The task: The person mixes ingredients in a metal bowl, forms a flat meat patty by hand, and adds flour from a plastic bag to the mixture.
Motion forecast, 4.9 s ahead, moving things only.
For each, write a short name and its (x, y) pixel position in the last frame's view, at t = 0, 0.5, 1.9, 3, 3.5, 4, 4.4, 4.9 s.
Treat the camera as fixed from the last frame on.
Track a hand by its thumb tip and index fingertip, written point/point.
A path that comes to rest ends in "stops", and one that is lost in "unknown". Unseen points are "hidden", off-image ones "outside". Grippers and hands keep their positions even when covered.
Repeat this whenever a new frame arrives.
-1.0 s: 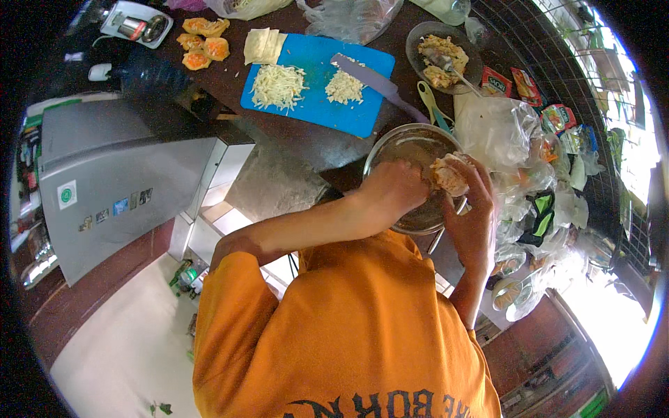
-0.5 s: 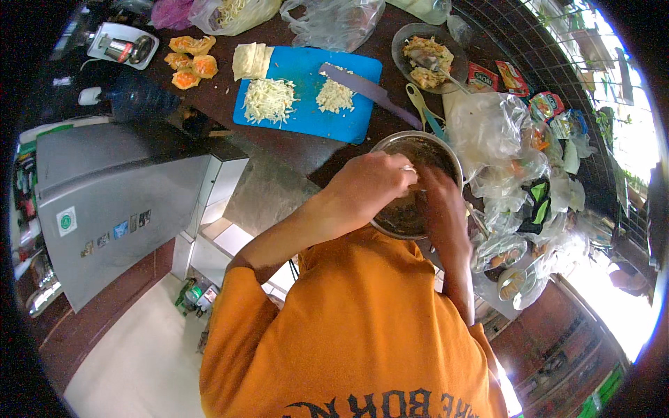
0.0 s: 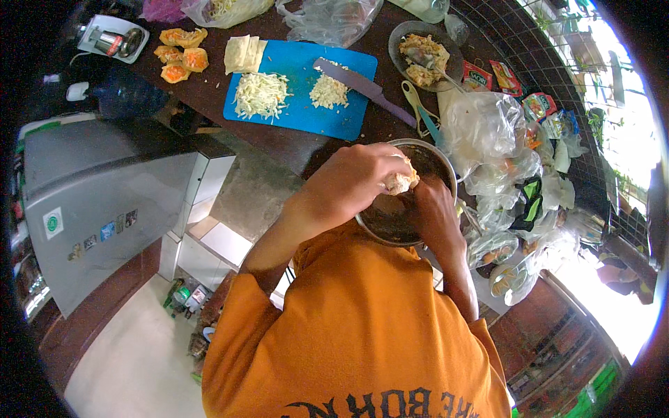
lump of meat mixture: (399, 180) (397, 178) (396, 193) (386, 179) (398, 184) (395, 199) (401, 195) (409, 194)
lump of meat mixture: hidden hidden (450, 202) (431, 195) (435, 206) (438, 207) (436, 202) hidden
left hand: (390, 183)/(407, 172) (387, 189)/(403, 164) (416, 218)/(410, 182) (400, 195)/(400, 167) (405, 192)/(410, 171) (396, 188)/(412, 176) (415, 188)/(417, 178) (403, 157)/(426, 173)
right hand: (415, 198)/(413, 193) (396, 208)/(390, 194) (470, 212)/(465, 176) (425, 185)/(429, 170) (456, 188)/(440, 183) (453, 180)/(447, 211) (459, 191)/(439, 199) (449, 229)/(424, 166)

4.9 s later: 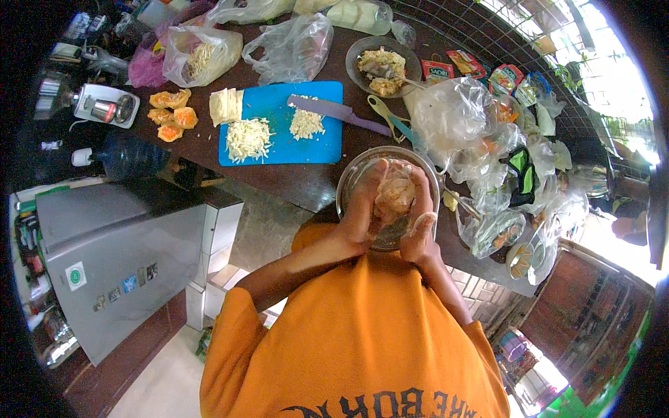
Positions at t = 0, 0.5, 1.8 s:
lump of meat mixture: (393, 196) (388, 193) (394, 173)
metal mixing bowl: (388, 199) (388, 199) (389, 159)
left hand: (381, 165)/(407, 174) (402, 176)/(397, 172) (379, 134)/(392, 148)
right hand: (431, 215)/(400, 166) (447, 200)/(399, 156) (419, 145)/(392, 132)

